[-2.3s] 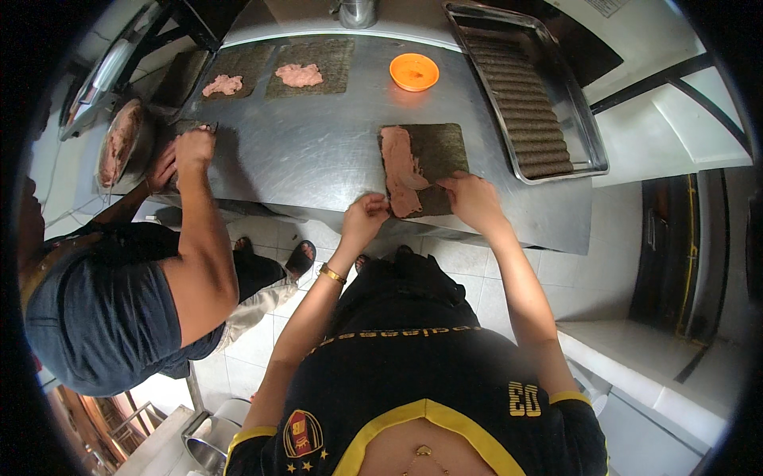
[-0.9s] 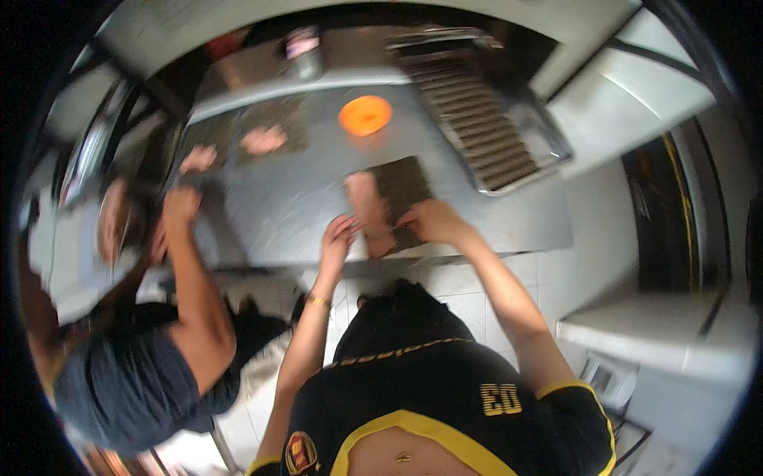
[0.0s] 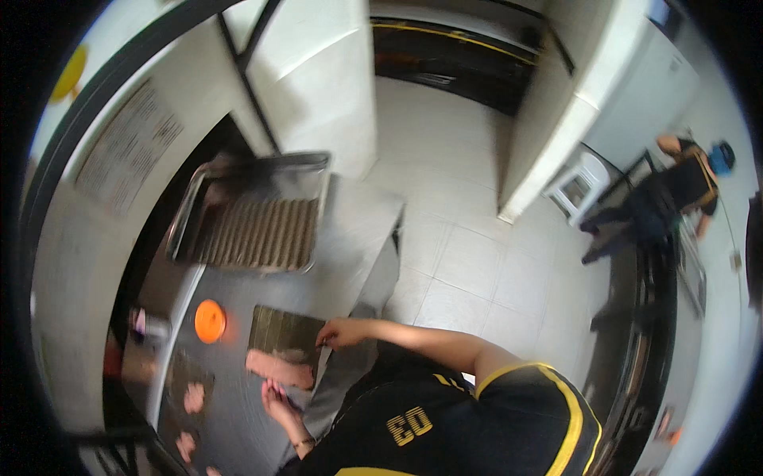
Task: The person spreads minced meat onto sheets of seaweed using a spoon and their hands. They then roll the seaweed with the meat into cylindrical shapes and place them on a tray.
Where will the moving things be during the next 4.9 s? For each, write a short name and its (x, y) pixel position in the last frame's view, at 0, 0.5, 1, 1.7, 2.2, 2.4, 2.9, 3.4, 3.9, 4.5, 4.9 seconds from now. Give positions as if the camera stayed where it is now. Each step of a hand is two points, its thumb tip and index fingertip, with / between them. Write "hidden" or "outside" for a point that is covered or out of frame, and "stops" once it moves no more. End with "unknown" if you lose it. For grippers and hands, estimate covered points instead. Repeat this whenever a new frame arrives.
metal spoon: (310, 350) (304, 341) (280, 329) (270, 351) (248, 346) (240, 341) (254, 335) (254, 344) (268, 345) (307, 360) (289, 358)
left hand: (267, 387)/(264, 381) (280, 384)/(277, 378) (280, 382)/(276, 376) (263, 384)/(259, 378) (265, 381)/(260, 374) (263, 376)/(259, 373) (258, 368)/(251, 373) (259, 368)/(253, 373) (260, 371)/(254, 373) (276, 382)/(278, 377) (284, 390)/(287, 381)
right hand: (329, 345)/(317, 346) (324, 338)/(315, 342) (299, 319)/(290, 324) (279, 335)/(268, 343) (252, 331)/(246, 338) (246, 327)/(243, 333) (258, 319)/(255, 327) (257, 330)/(257, 335) (270, 328)/(269, 336) (307, 342)/(306, 352) (293, 342)/(286, 350)

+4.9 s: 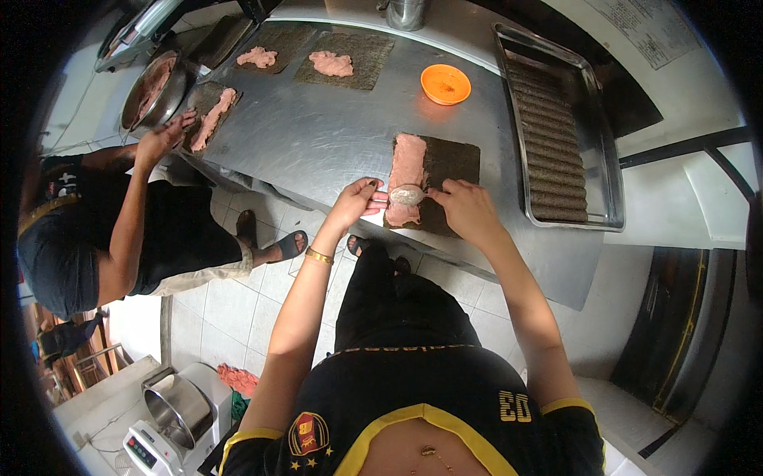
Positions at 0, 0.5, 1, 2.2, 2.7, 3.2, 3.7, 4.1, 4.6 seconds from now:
metal spoon: (423, 195) (418, 228) (418, 193) (439, 208) (427, 197) (417, 234) (433, 225) (425, 227) (419, 228)
left hand: (372, 183)/(382, 184) (367, 185)/(381, 188) (369, 190)/(382, 192) (373, 214)/(377, 202) (376, 211)/(379, 196) (377, 225)/(379, 200) stops
right hand: (446, 201)/(432, 191) (435, 242)/(429, 230) (434, 199)/(426, 188) (470, 218)/(453, 207) (452, 203)/(440, 198) (436, 252)/(428, 240) (457, 238)/(442, 225) (448, 234)/(433, 223) (441, 242)/(431, 228)

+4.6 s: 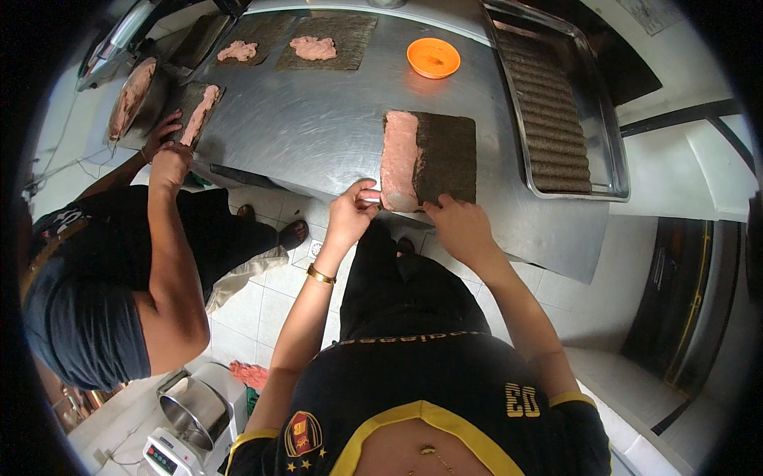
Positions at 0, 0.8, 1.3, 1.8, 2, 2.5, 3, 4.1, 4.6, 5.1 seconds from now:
metal spoon: (417, 207) (422, 143) (431, 179) (427, 155) (423, 136) (415, 129) (417, 103) (423, 122) (418, 115) (429, 117)
left hand: (375, 206)/(373, 184) (371, 190)/(372, 170) (370, 176)/(371, 161) (369, 165)/(374, 154) (369, 166)/(375, 156) (370, 143)/(369, 133) (371, 137)/(372, 128) (381, 119)/(378, 123) stops
right hand: (441, 220)/(430, 206) (448, 145)/(437, 141) (462, 181)/(447, 177) (451, 160)/(436, 151) (446, 139)/(433, 130) (439, 132)/(425, 126) (437, 107)/(427, 102) (443, 124)/(433, 121) (436, 112)/(429, 108) (447, 112)/(439, 110)

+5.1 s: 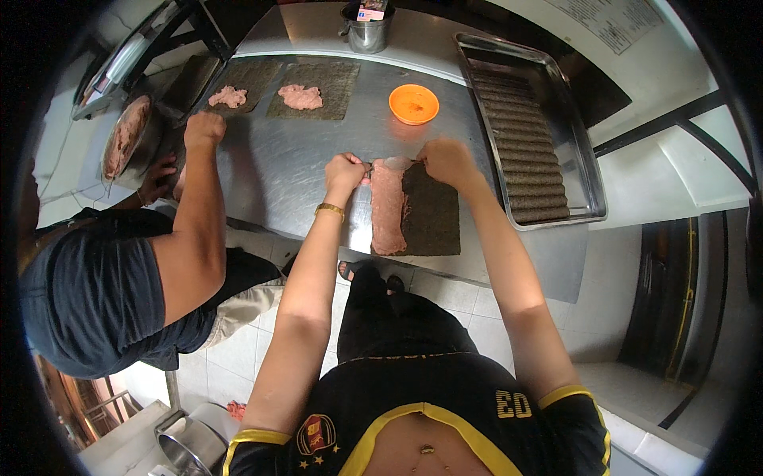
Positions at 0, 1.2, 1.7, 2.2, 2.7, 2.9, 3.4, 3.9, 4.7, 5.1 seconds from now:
metal spoon: (412, 162) (418, 231) (442, 204) (439, 193) (444, 194) (456, 183) (452, 184) (464, 197) (460, 196) (457, 190)
left hand: (364, 167)/(361, 169) (454, 282)/(443, 244) (370, 256)/(367, 243) (375, 250)/(374, 244) (380, 255)/(381, 251) (395, 266)/(393, 263) (373, 242)/(371, 228) (363, 202)/(377, 209) (363, 173)/(374, 188) (365, 175)/(378, 180)
right hand: (429, 157)/(421, 155) (439, 240)/(433, 236) (451, 222)/(442, 222) (446, 210)/(440, 209) (455, 209)/(448, 206) (460, 202)/(460, 196) (456, 200)/(460, 195) (464, 215)/(470, 213) (460, 214)/(466, 208) (459, 207)/(464, 203)

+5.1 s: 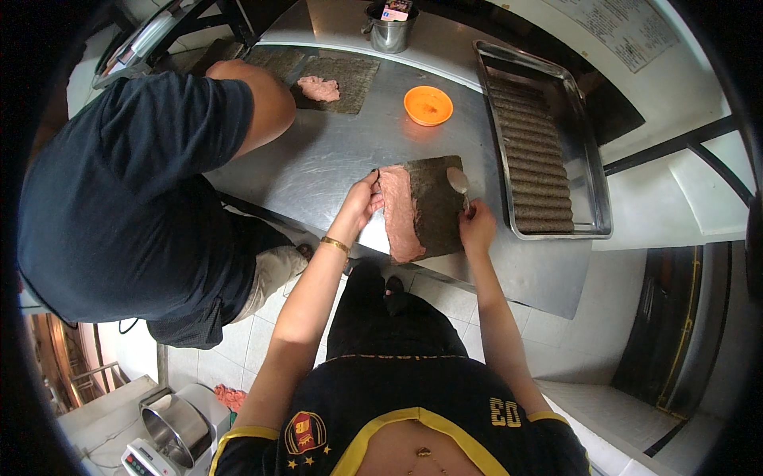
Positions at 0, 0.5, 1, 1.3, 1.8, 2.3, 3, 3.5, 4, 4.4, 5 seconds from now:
metal spoon: (464, 194) (459, 171) (423, 174) (418, 180) (421, 204) (438, 194) (433, 189) (416, 195) (412, 176) (429, 235) (437, 214)
left hand: (375, 170)/(386, 177) (359, 161)/(367, 163) (364, 206)/(371, 202) (372, 209)/(379, 207) (369, 206)/(378, 204) (367, 211)/(377, 208) (367, 215)/(378, 210) (367, 215)/(379, 211) (367, 217)/(378, 211) (365, 217)/(378, 211) (369, 230)/(382, 225)
right hand: (464, 211)/(470, 208) (459, 184)/(465, 178) (439, 180)/(436, 174) (434, 183)/(431, 178) (438, 209)/(433, 205) (455, 202)/(449, 198) (455, 199)/(448, 194) (443, 206)/(430, 199) (436, 177)/(426, 173) (451, 226)/(438, 225) (461, 221)/(450, 216)

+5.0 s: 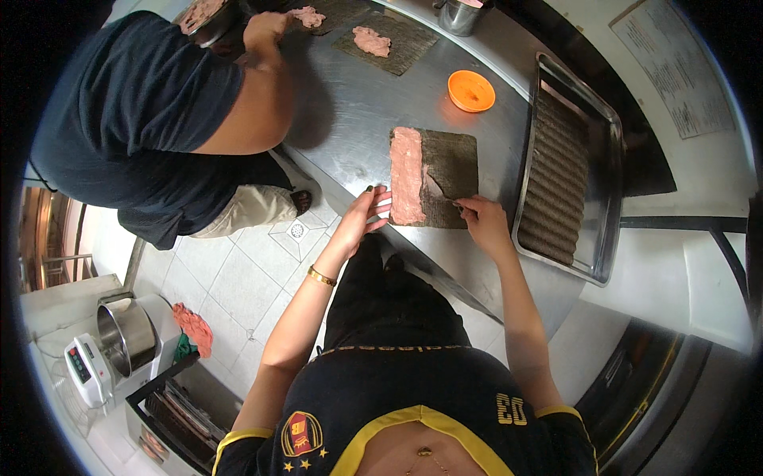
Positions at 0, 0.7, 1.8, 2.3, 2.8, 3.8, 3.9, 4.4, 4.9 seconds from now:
metal spoon: (444, 196) (435, 239) (435, 162) (428, 168) (432, 180) (436, 205) (441, 203) (422, 213) (421, 218)
left hand: (370, 188)/(385, 189) (369, 188)/(384, 190) (357, 176)/(377, 178) (361, 156)/(381, 162) (361, 155)/(382, 161) (360, 158)/(384, 166) (359, 163)/(382, 169) (357, 179)/(379, 184) (358, 196)/(377, 197)
right hand: (464, 212)/(456, 203) (450, 258)/(446, 247) (463, 176)/(452, 164) (458, 173)/(443, 170) (462, 183)/(448, 176) (460, 202)/(445, 194) (470, 208)/(454, 198) (442, 223)/(440, 219) (441, 230)/(435, 220)

